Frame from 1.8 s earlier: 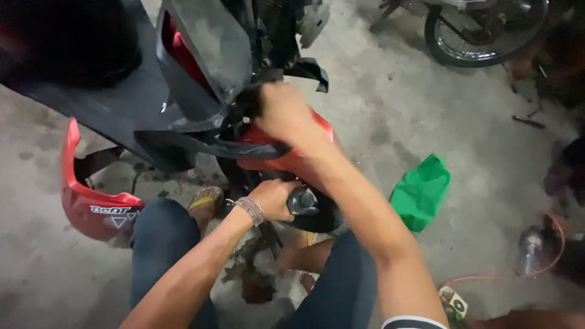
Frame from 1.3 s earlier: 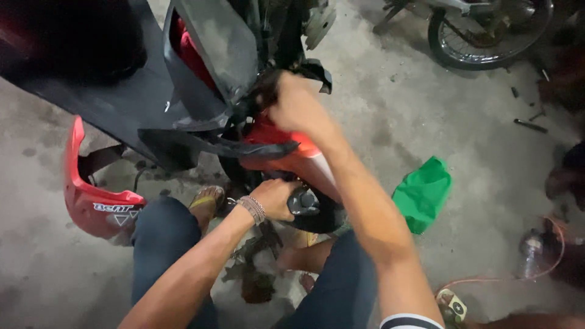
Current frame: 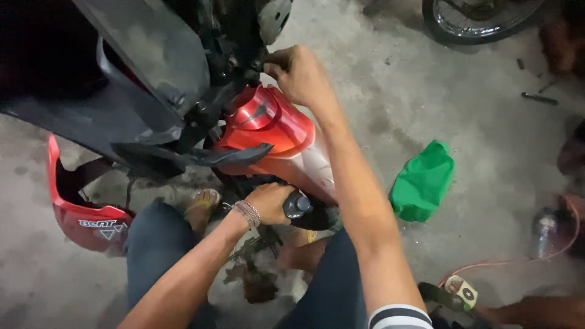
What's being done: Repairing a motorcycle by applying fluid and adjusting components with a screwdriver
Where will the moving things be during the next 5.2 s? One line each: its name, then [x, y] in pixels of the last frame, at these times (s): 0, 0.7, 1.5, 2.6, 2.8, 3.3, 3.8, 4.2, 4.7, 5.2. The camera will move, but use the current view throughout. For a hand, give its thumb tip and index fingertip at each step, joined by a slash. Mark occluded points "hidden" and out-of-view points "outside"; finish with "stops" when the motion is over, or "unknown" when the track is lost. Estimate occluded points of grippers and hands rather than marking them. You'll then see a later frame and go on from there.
small slim cleaning brush: [271, 62] [277, 82] [262, 66] [290, 60] [296, 53] [303, 50] [309, 47] [294, 61] [276, 85] [266, 86]
right hand: [271, 74]/[268, 72] [286, 89]/[278, 78] [265, 73]/[263, 68] [295, 44]/[301, 34] [292, 54]/[302, 49] [285, 64]/[287, 43] [293, 49]/[310, 41] [292, 67]/[301, 63] [273, 95]/[270, 88] [264, 88]/[262, 80]

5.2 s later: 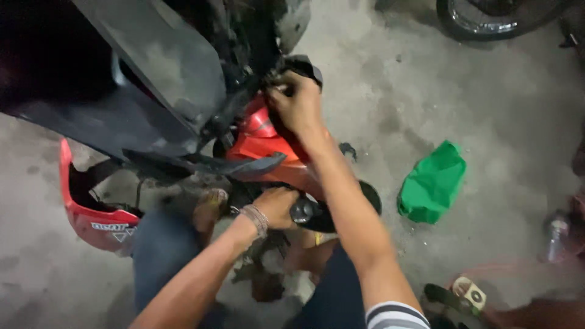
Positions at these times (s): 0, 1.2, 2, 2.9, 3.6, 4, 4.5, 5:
clear plastic bottle: [303, 211] [257, 213] [221, 223] [223, 258] [227, 261] [223, 262] [226, 266] [227, 267]
small slim cleaning brush: [278, 87] [267, 78] [282, 183] [270, 194] [266, 198] stops
left hand: [294, 227]/[292, 207] [264, 238]/[268, 201] [246, 226]/[231, 203] [237, 234]/[232, 235] [243, 233]/[237, 243] [234, 230]/[229, 244] [244, 230]/[235, 214] [246, 234]/[239, 248]
right hand: [276, 89]/[274, 81] [268, 85]/[266, 77] [290, 195]/[285, 183] [282, 202]/[270, 192] [279, 204]/[265, 194] stops

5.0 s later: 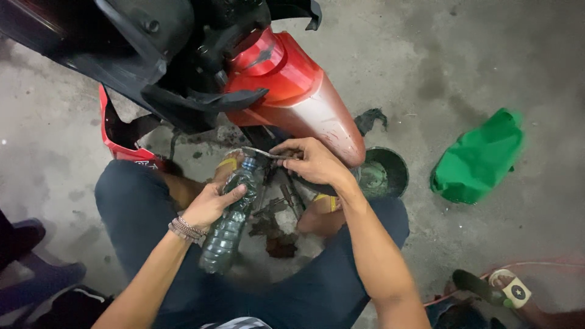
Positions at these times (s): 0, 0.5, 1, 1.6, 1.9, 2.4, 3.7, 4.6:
clear plastic bottle: [229, 217] [249, 193] [291, 180] [288, 177] [290, 177] [296, 181] [294, 178] [301, 180]
small slim cleaning brush: [274, 156] [311, 118] [276, 35] [317, 34] [305, 40] [296, 14] [297, 36] [289, 18]
left hand: [249, 187]/[243, 200] [260, 206]/[251, 173] [287, 197]/[292, 173] [282, 195]/[289, 167] [283, 194]/[290, 167] [287, 193]/[293, 166] [287, 193]/[294, 163] [293, 193]/[301, 166]
right hand: [288, 164]/[274, 154] [310, 127]/[308, 111] [275, 36]/[276, 26] [323, 43]/[316, 41] [309, 52]/[312, 37] [307, 15]/[313, 12] [292, 39]/[294, 37] [298, 18]/[296, 14]

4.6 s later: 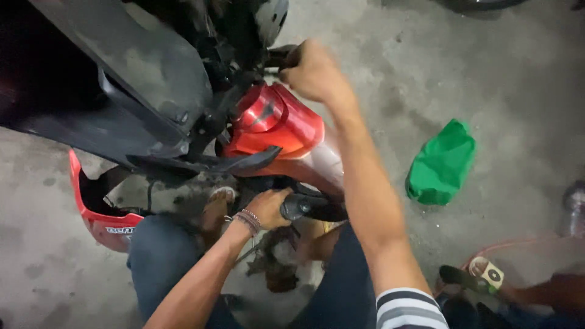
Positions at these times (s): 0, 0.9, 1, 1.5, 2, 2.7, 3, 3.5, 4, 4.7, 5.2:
clear plastic bottle: [292, 208] [295, 211] [297, 211] [300, 212] [301, 211] [304, 213] [304, 213] [296, 208] [318, 216] [329, 131] [328, 128]
small slim cleaning brush: [280, 72] [284, 73] [289, 71] [285, 43] [288, 30] [294, 54] [301, 47] [320, 24] [336, 108] hidden hidden
left hand: [287, 222]/[290, 195] [289, 225]/[292, 199] [289, 226]/[293, 201] [289, 226]/[294, 197] [294, 226]/[297, 199] [297, 224]/[297, 202] [294, 227]/[296, 202] [291, 226]/[292, 199] [318, 186]/[312, 198] [307, 101]/[302, 111] [315, 97]/[313, 110]
right hand: [289, 73]/[285, 68] [296, 85]/[293, 70] [291, 78]/[294, 73] [280, 56]/[281, 36] [279, 54]/[279, 28] [286, 65]/[295, 52] [290, 65]/[293, 44] [324, 26]/[335, 34] [343, 115]/[344, 120] [341, 148]/[344, 147] [343, 156]/[342, 144]

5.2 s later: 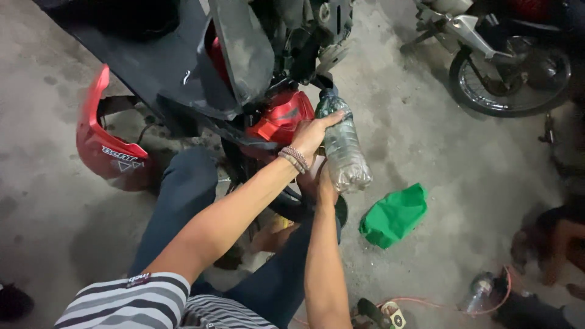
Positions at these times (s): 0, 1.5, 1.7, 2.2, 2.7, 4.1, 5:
clear plastic bottle: [342, 142] [305, 162] [320, 158] [316, 167] [347, 137] [242, 186] [238, 184]
small slim cleaning brush: hidden [342, 128] [342, 129] [342, 125] hidden [306, 98] [284, 103]
left hand: [344, 114]/[335, 123] [308, 128]/[306, 132] [320, 129]/[316, 134] [314, 138]/[310, 142] [354, 113]/[343, 122] [240, 207]/[242, 170] [242, 195]/[243, 168]
right hand: [330, 171]/[334, 161] [350, 133]/[350, 138] [350, 133]/[351, 138] [350, 130]/[350, 135] [347, 171]/[350, 159] [294, 105]/[300, 105] [282, 105]/[288, 105]

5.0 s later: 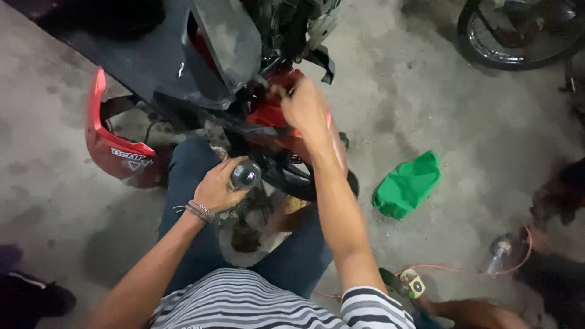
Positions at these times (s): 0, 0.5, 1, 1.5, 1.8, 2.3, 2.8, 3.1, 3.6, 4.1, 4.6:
small slim cleaning brush: [280, 89] [278, 70] [270, 74] [289, 78] [273, 77] [276, 86] [261, 95] [265, 105] [265, 98] [280, 84] [274, 87]
right hand: [278, 91]/[285, 91] [278, 80]/[287, 75] [271, 82]/[278, 71] [293, 78]/[301, 74] [275, 90]/[287, 82] [280, 95]/[285, 84] [267, 102]/[268, 84] [267, 111]/[271, 100] [271, 110]/[273, 95] [283, 87]/[284, 79] [276, 93]/[283, 85]

